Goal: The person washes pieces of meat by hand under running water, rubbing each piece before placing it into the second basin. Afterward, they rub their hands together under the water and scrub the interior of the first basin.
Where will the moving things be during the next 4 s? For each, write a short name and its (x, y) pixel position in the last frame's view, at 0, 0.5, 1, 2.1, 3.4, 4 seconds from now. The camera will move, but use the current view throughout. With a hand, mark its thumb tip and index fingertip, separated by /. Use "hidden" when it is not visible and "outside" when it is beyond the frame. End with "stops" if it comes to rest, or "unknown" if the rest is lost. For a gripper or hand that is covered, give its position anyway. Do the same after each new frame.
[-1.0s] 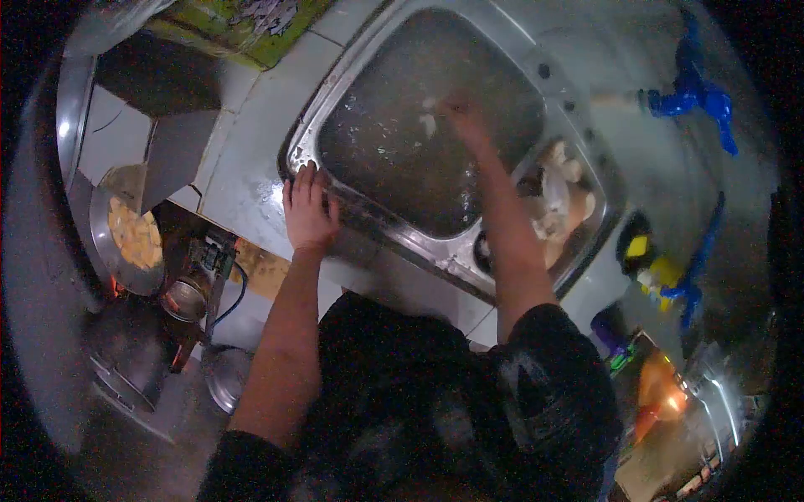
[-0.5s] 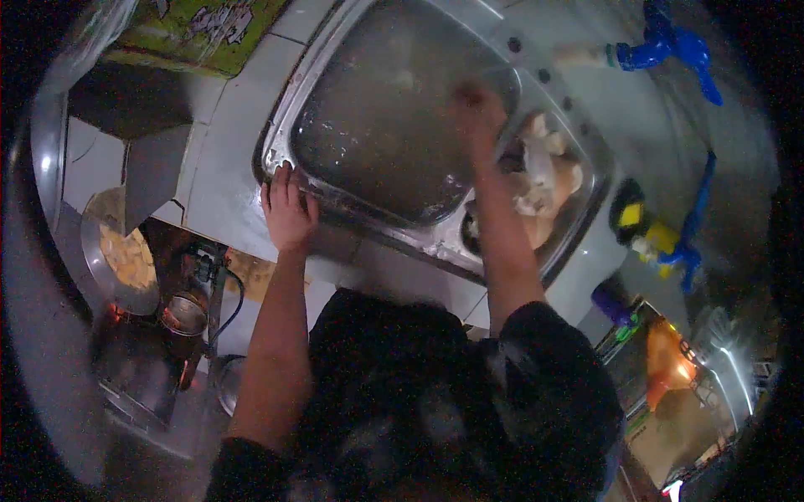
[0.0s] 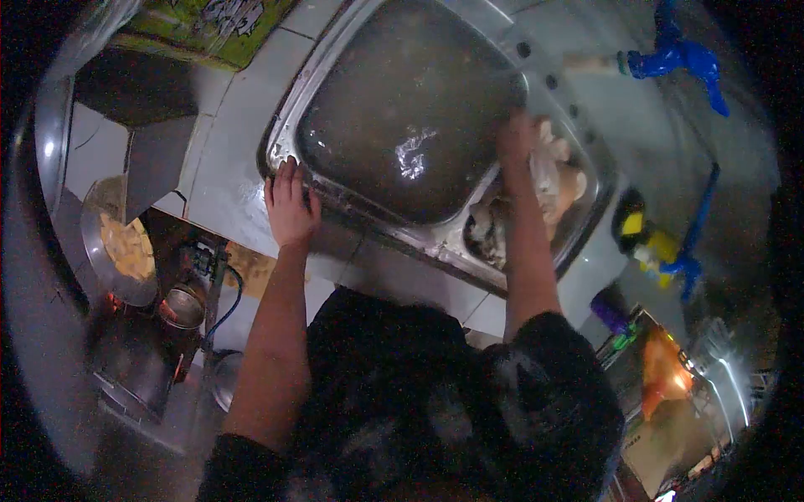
right hand: (496, 123)/(513, 111) (413, 114)/(420, 101) unknown

